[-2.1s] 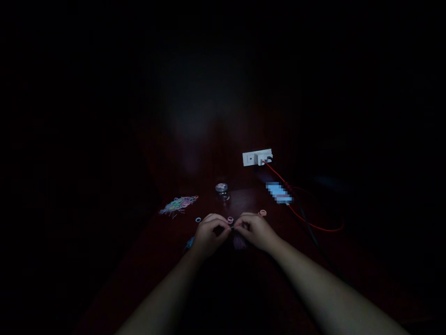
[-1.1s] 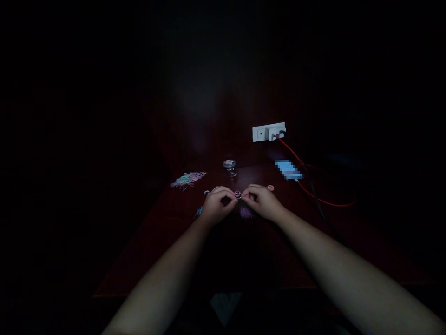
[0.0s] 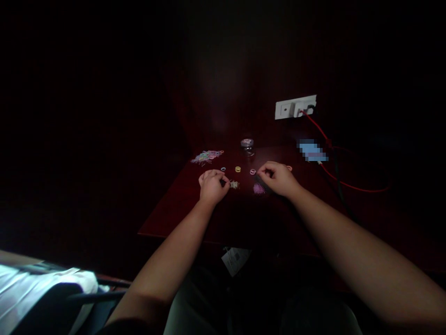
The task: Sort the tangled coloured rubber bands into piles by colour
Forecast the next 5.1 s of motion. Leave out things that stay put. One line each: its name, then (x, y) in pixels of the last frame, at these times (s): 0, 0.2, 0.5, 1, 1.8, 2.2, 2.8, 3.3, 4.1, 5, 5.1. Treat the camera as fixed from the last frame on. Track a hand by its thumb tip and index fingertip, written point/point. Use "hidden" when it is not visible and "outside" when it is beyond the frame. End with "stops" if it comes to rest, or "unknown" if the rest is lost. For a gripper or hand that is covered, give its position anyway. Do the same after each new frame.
light purple rubber band: hidden hidden hidden hidden hidden hidden (201, 167) (200, 164) (253, 170) stops
left hand: (228, 183)/(227, 183) (229, 183)/(228, 183) (229, 183)/(229, 183) (230, 185)/(229, 184) (200, 177)/(201, 177) (206, 172)/(204, 168) (204, 170)/(203, 166) (200, 166)/(202, 165) (248, 169)/(251, 169) (253, 174)/(254, 170) (253, 173)/(254, 171)

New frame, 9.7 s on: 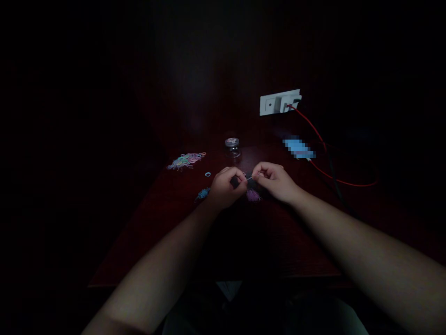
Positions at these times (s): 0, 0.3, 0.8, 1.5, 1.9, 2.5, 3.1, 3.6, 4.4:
left hand: (244, 181)/(244, 182) (244, 178)/(243, 181) (244, 179)/(243, 181) (244, 180)/(244, 181) (245, 181)/(244, 182) (248, 184)/(246, 185) (246, 182)/(246, 184) (249, 187)/(249, 188) (245, 192)/(250, 191)
right hand: (252, 176)/(255, 178) (252, 179)/(253, 181) (252, 180)/(253, 181) (253, 183)/(254, 183) (253, 181)/(256, 183) (253, 181)/(254, 183) (253, 179)/(255, 179) (253, 179)/(255, 177) (254, 185)/(252, 183)

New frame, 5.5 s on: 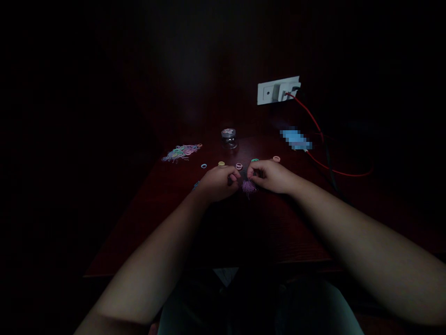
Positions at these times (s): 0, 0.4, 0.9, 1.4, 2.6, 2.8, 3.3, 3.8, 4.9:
left hand: (235, 183)/(240, 179) (236, 186)/(238, 187) (240, 186)/(241, 188) (239, 186)/(240, 187) (240, 186)/(242, 187) (240, 187)/(241, 188) stops
right hand: (253, 178)/(250, 180) (254, 177)/(248, 180) (255, 193)/(247, 199) (251, 197)/(247, 202) (257, 172)/(252, 175) (261, 184)/(261, 185) (263, 193)/(261, 194) (258, 182)/(261, 182) (259, 179)/(256, 179)

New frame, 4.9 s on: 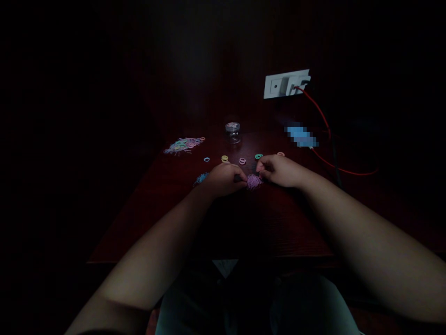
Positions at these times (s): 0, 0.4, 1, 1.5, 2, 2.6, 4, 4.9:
left hand: (245, 184)/(247, 182) (242, 183)/(244, 182) (238, 173)/(239, 175) (187, 158)/(189, 154) (191, 157)/(191, 154) (192, 160)/(192, 157) (244, 159)/(242, 154) (248, 166)/(248, 159)
right hand: (262, 174)/(260, 174) (262, 173)/(261, 174) (259, 170)/(261, 172) (259, 161)/(264, 166) (260, 159)/(263, 164) (259, 160)/(261, 164) (253, 164)/(251, 157) (253, 165)/(253, 165)

